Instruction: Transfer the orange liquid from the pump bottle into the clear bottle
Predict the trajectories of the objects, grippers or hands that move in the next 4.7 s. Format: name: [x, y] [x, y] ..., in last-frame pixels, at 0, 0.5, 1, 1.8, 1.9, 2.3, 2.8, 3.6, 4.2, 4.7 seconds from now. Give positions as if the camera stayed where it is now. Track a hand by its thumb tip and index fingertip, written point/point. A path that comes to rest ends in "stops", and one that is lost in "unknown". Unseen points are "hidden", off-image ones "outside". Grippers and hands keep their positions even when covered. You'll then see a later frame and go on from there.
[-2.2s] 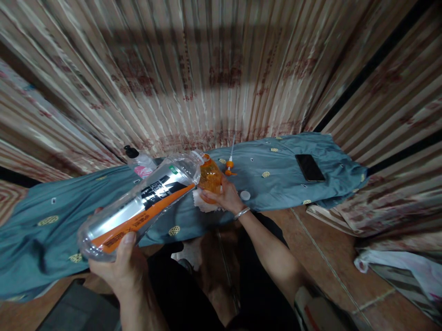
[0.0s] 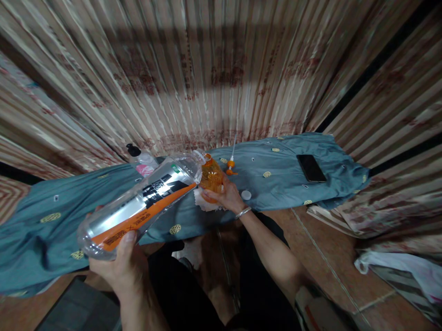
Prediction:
left hand: [140, 229]/[107, 214] [139, 228]/[100, 210] [139, 228]/[101, 212] [139, 228]/[104, 213] [139, 228]/[102, 213] [139, 228]/[101, 213] [138, 229]/[103, 215] [140, 228]/[104, 213] [140, 228]/[96, 211] [140, 230]/[88, 217]

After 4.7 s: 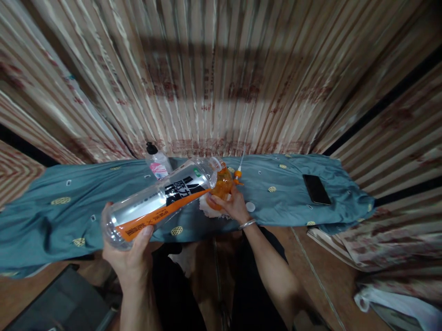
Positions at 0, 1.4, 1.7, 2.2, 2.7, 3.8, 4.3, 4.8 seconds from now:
left hand: [153, 224]/[108, 205] [151, 222]/[108, 205] [152, 221]/[110, 204] [151, 217]/[115, 199] [149, 215]/[117, 199] [144, 214]/[125, 203] [146, 212]/[130, 202] [147, 212]/[130, 203]

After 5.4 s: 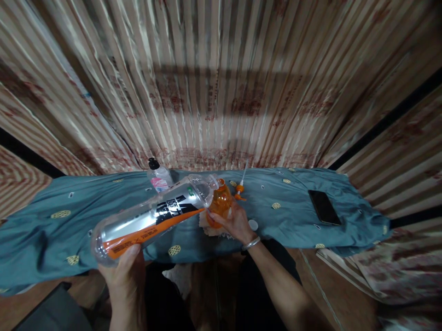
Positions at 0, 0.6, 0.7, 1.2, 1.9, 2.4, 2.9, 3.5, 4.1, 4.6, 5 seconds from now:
left hand: [143, 237]/[124, 224] [143, 237]/[125, 223] [143, 237]/[124, 223] [143, 237]/[126, 224] [143, 237]/[124, 222] [143, 238]/[120, 223] [142, 240]/[121, 225] [143, 240]/[113, 220] [144, 242]/[104, 219] stops

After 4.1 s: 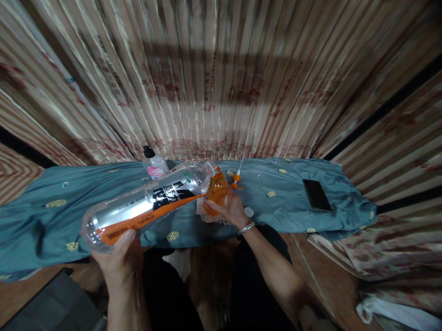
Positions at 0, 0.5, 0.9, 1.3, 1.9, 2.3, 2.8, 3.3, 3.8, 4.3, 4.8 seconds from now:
left hand: [140, 226]/[98, 205] [142, 225]/[102, 201] [142, 226]/[100, 202] [142, 226]/[98, 206] [141, 227]/[97, 206] [142, 226]/[102, 206] [142, 224]/[114, 206] [142, 225]/[115, 207] [142, 227]/[104, 203] [143, 228]/[99, 204] [142, 229]/[95, 206]

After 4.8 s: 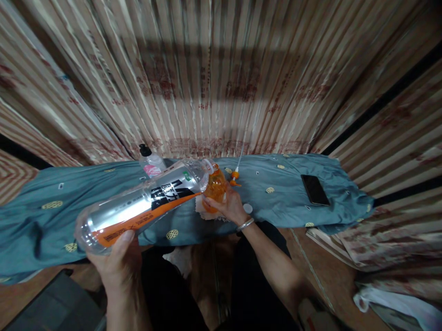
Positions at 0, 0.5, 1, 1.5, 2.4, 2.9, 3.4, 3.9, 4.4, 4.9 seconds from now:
left hand: [140, 227]/[90, 205] [139, 228]/[91, 207] [139, 229]/[87, 210] [140, 229]/[99, 210] [141, 227]/[103, 208] unknown

